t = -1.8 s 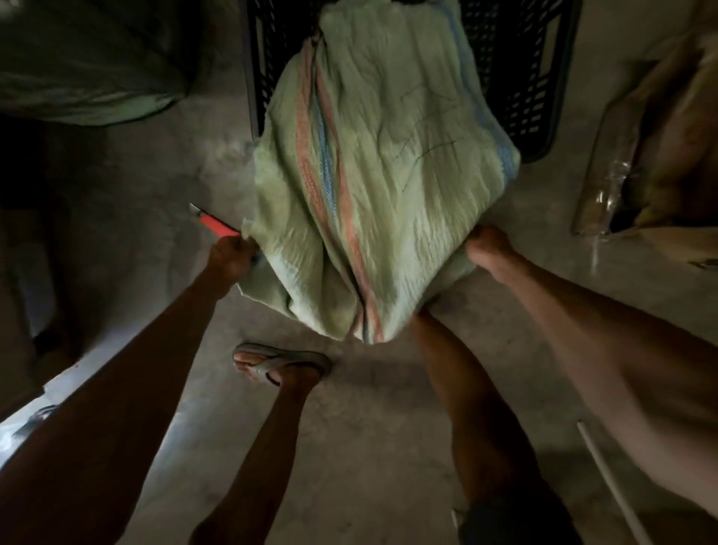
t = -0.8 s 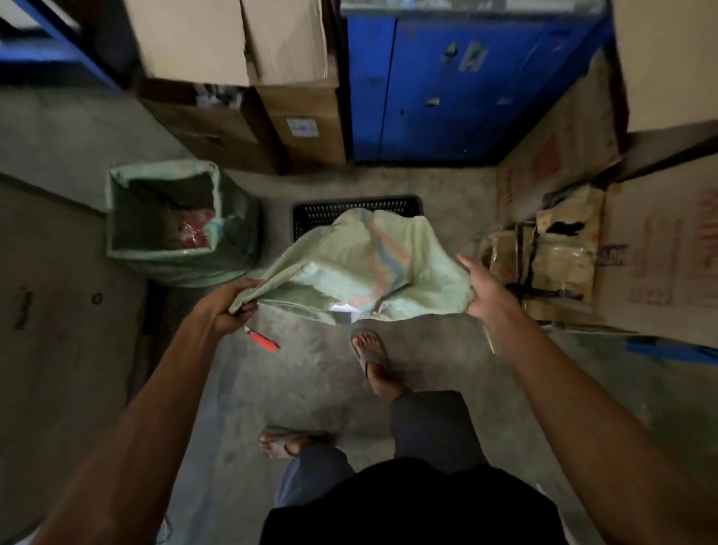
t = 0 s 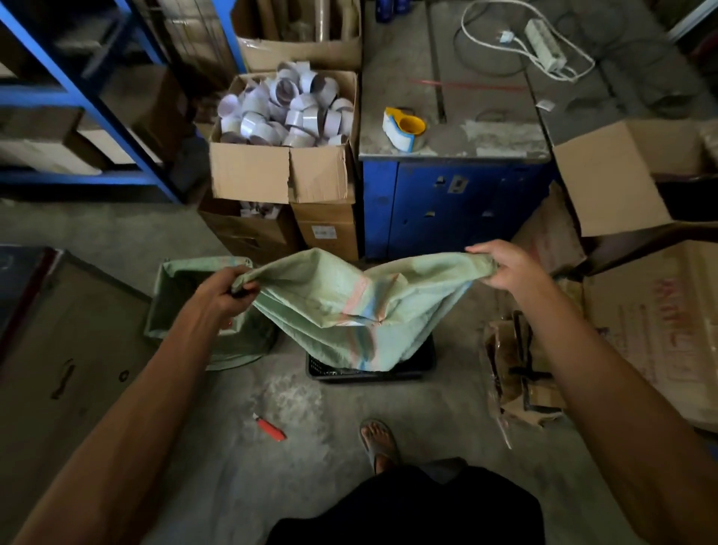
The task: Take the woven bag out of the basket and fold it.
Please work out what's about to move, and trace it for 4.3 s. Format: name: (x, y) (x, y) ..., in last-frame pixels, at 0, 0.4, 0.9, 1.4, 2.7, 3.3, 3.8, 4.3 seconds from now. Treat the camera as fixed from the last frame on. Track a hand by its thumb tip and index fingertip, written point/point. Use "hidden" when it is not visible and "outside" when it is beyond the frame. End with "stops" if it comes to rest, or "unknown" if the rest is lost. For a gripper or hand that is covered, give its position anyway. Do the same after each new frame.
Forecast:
green striped woven bag: (361, 306) (365, 315) (360, 308) (374, 292) (376, 291) (391, 289) (386, 306) (377, 298)
left hand: (245, 274)/(245, 273) (217, 298)/(219, 297) (245, 271)/(239, 265) (259, 222)/(262, 218) (280, 223)/(256, 244) (309, 222)/(306, 193) (389, 214)/(381, 193) (354, 188)/(347, 173)
right hand: (465, 254)/(464, 255) (504, 278)/(497, 282) (454, 224)/(460, 228) (471, 183)/(474, 190) (491, 154)/(511, 156) (471, 173)/(476, 144) (394, 158)/(400, 126) (430, 253)/(447, 167)

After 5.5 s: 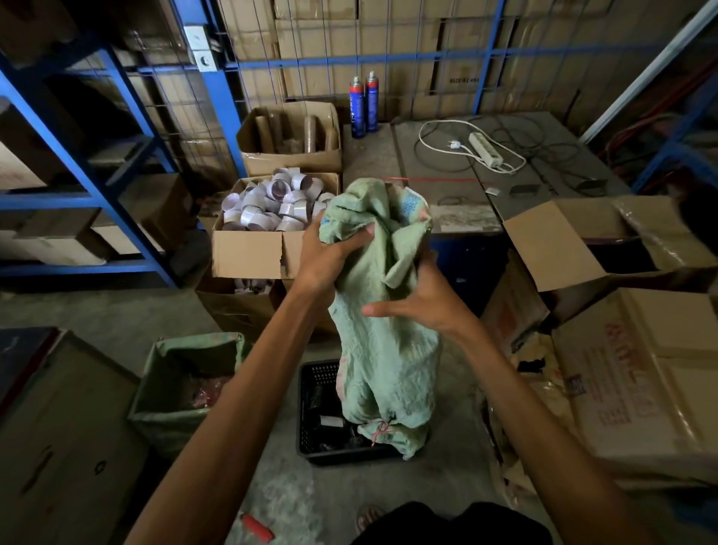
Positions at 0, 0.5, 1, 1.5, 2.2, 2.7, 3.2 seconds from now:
green striped woven bag: (384, 309) (387, 286) (357, 264) (377, 250) (399, 268) (380, 280) (344, 306)
left hand: (373, 236)/(363, 221) (364, 302)/(310, 230) (383, 290)/(386, 273) (374, 218)/(362, 211) (330, 294)/(311, 314) (365, 323)/(311, 216) (337, 275)/(317, 246)
right hand: (363, 306)/(387, 246) (384, 242)/(407, 213) (322, 220)/(391, 114) (388, 350)/(457, 254) (428, 255)/(436, 246) (385, 223)/(376, 203) (346, 268)/(350, 196)

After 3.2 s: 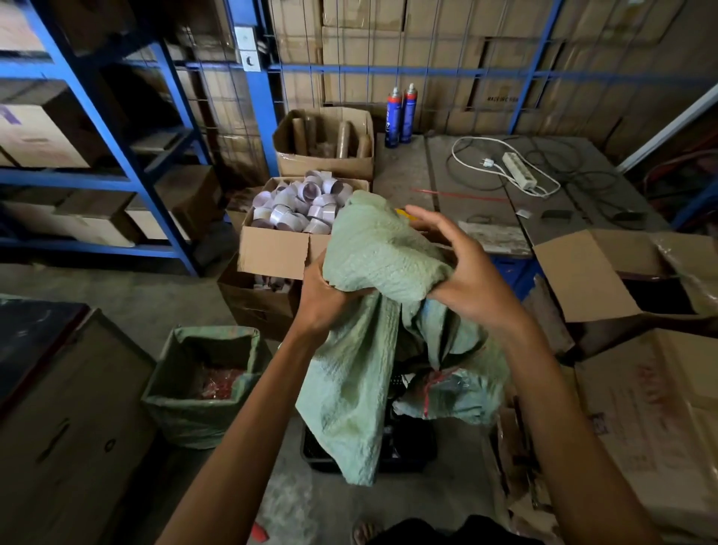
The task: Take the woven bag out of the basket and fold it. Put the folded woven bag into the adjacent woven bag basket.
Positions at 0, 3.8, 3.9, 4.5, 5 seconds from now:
green striped woven bag: (381, 320) (194, 350) (198, 357) (207, 371) (194, 370)
right hand: (392, 284)/(402, 212) (211, 361)/(218, 338) (215, 368)/(225, 351) (224, 389)/(225, 366) (196, 409)/(195, 392)

